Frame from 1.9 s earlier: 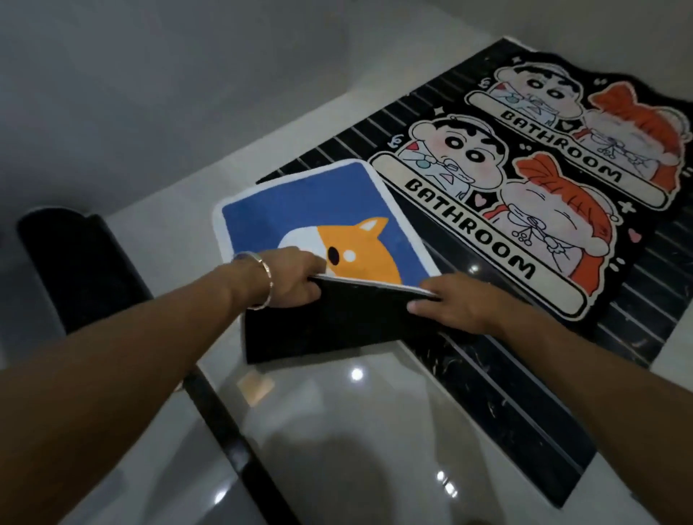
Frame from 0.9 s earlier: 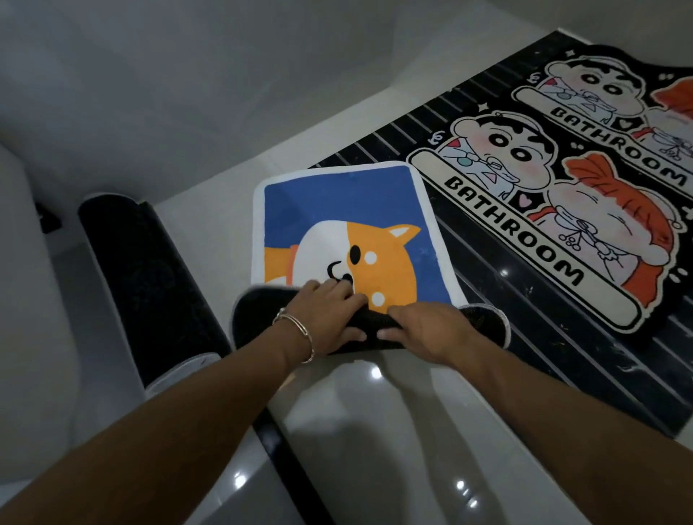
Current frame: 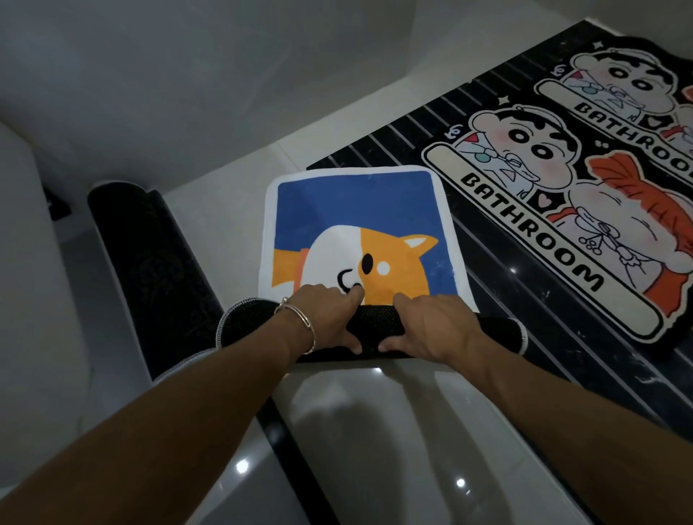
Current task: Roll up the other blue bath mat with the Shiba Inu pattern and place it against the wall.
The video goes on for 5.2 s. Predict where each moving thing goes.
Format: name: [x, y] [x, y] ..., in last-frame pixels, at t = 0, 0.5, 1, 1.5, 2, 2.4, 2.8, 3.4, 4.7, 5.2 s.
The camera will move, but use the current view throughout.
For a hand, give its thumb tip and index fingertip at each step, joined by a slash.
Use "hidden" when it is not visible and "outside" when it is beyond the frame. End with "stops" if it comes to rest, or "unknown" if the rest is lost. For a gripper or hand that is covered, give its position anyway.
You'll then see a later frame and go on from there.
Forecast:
blue Shiba Inu bath mat: [364, 271] [354, 271] [364, 280] [372, 290] [383, 295] [390, 295] [413, 321] [419, 327] [405, 274] [374, 266]
left hand: [362, 342]/[352, 294] [343, 338]/[335, 304] [355, 336]/[342, 307] [349, 347]/[367, 299] [351, 348]/[365, 323] [372, 353]/[380, 321] [371, 351]/[395, 310] [374, 361]/[400, 320] [356, 257]/[373, 214] [344, 321]/[357, 273]
right hand: [375, 340]/[403, 314] [366, 349]/[389, 323] [395, 359]/[401, 356] [404, 367]/[396, 358] [398, 366]/[404, 346] [410, 371]/[419, 334] [417, 381]/[419, 352] [434, 400]/[430, 360] [422, 263]/[421, 220] [406, 314]/[402, 280]

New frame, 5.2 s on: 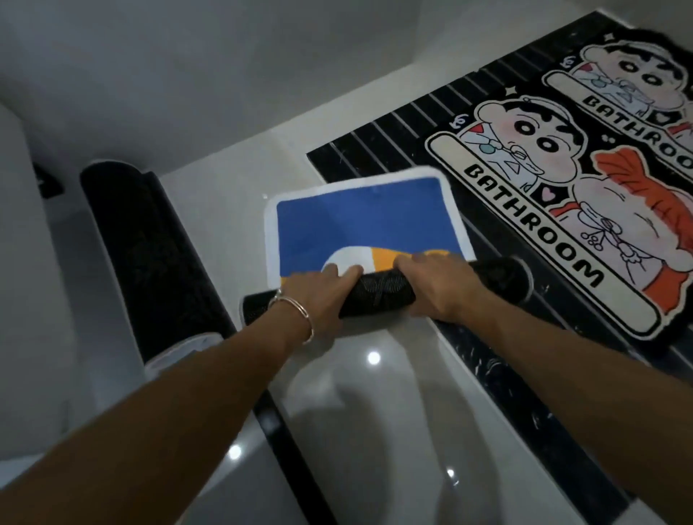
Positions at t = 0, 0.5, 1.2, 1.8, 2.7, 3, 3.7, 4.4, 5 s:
blue Shiba Inu bath mat: [374, 254] [382, 287] [394, 291] [390, 289] [395, 325] [395, 328] [399, 331] [408, 338] [384, 284]
left hand: [342, 310]/[356, 261] [344, 366]/[359, 322] [353, 370]/[378, 317] [361, 357]/[376, 310] [362, 372]/[380, 325] [356, 366]/[381, 305] [363, 350]/[376, 306] [364, 368]/[374, 302] [358, 276]/[349, 298]
right hand: [405, 304]/[402, 269] [401, 356]/[398, 322] [426, 375]/[405, 326] [413, 350]/[398, 316] [400, 381]/[387, 326] [398, 370]/[392, 333] [397, 369]/[383, 310] [404, 367]/[379, 305] [403, 291]/[364, 260]

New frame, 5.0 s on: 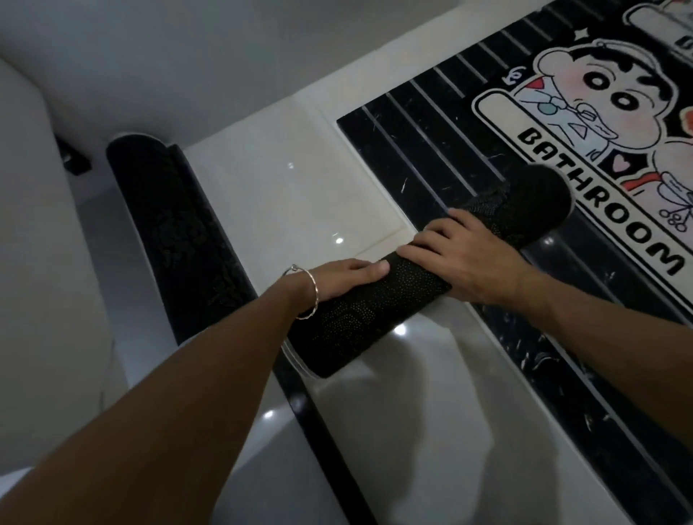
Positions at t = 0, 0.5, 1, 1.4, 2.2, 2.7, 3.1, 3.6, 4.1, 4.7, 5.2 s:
blue Shiba Inu bath mat: [424, 271] [369, 252] [226, 157] [212, 188] [214, 191] [214, 187] [224, 181] [221, 187] [273, 204] [318, 152] [225, 180]
left hand: [397, 263]/[383, 284] [361, 239]/[354, 269] [291, 186]/[255, 212] [262, 220]/[225, 230] [259, 240]/[245, 207] [257, 239]/[233, 204] [282, 218]/[260, 196] [278, 229]/[229, 205] [299, 263]/[272, 224] [288, 174]/[300, 120] [279, 207]/[267, 210]
right hand: [444, 278]/[402, 244] [407, 256]/[367, 232] [292, 205]/[287, 199] [269, 254]/[255, 228] [259, 276]/[269, 263] [255, 281]/[279, 225] [265, 269]/[277, 233] [272, 273]/[281, 258] [331, 240]/[320, 188] [389, 201]/[397, 157] [269, 266]/[281, 204]

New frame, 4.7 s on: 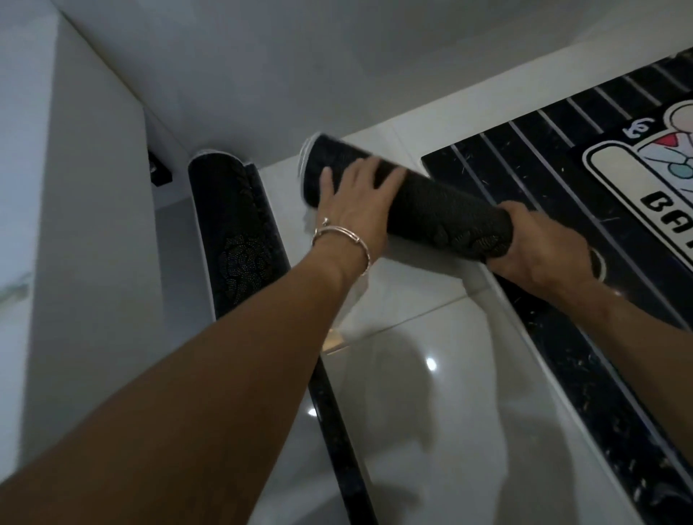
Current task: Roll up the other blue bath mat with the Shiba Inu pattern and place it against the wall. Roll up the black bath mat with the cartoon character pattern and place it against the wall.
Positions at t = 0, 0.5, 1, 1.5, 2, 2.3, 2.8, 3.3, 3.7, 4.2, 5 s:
blue Shiba Inu bath mat: [439, 214] [332, 233] [298, 241] [306, 242] [356, 296] stops
black cartoon character bath mat: [652, 179] [652, 179] [652, 179] [652, 179] [652, 179] [652, 179] [652, 179] [652, 179] [652, 179] [652, 179] outside
left hand: [376, 218]/[400, 162] [355, 248]/[338, 247] [318, 256]/[307, 236] [342, 246]/[330, 224] [554, 195]/[534, 170] outside outside outside outside outside outside
right hand: [482, 260]/[499, 211] [335, 312]/[357, 246] [294, 319]/[300, 291] [352, 278]/[345, 272] [552, 199]/[545, 179] outside outside outside outside outside outside

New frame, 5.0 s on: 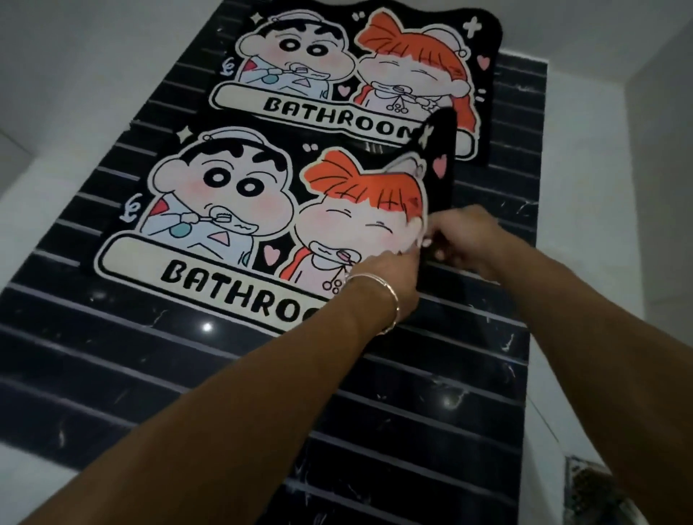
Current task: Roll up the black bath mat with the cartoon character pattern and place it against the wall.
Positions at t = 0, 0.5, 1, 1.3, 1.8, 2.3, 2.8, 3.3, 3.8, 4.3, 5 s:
black cartoon character bath mat: [276, 227] [245, 287] [243, 297] [238, 287] [237, 284] [237, 283] [238, 279] [238, 278] [236, 271] [232, 266] [230, 259]
right hand: [425, 230]/[424, 235] [353, 332]/[348, 318] [305, 423]/[314, 414] [312, 396]/[319, 397] [314, 379]/[317, 370] [335, 386]/[338, 381] [320, 389]/[314, 365] [316, 380]/[306, 360] [312, 357]/[309, 347] [319, 363]/[309, 344] [315, 342]/[293, 328]

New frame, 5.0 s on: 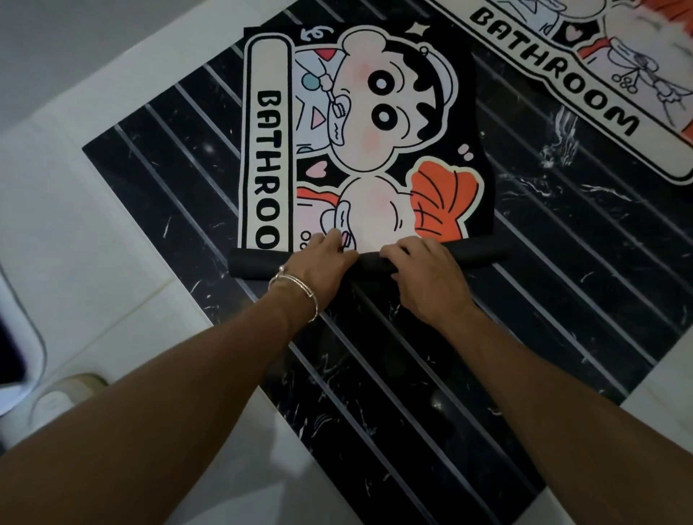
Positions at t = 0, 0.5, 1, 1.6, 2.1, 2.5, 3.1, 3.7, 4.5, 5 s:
black cartoon character bath mat: [363, 157] [363, 163] [378, 167] [379, 163] [380, 154] [381, 147] [388, 149] [390, 159] [387, 193] [389, 191]
left hand: [341, 269]/[354, 245] [340, 277]/[356, 246] [348, 265]/[359, 251] [351, 272]/[356, 239] [351, 233]/[367, 215] [351, 234]/[369, 192] [353, 205]/[369, 183] [347, 215]/[363, 205] [356, 248]/[373, 220] [355, 242]/[374, 213]
right hand: [399, 277]/[386, 253] [387, 271]/[377, 260] [388, 282]/[387, 266] [392, 258]/[384, 234] [389, 272]/[404, 245] [410, 230]/[402, 210] [401, 238]/[412, 205] [402, 235]/[409, 218] [387, 271]/[402, 235] [396, 261]/[409, 223]

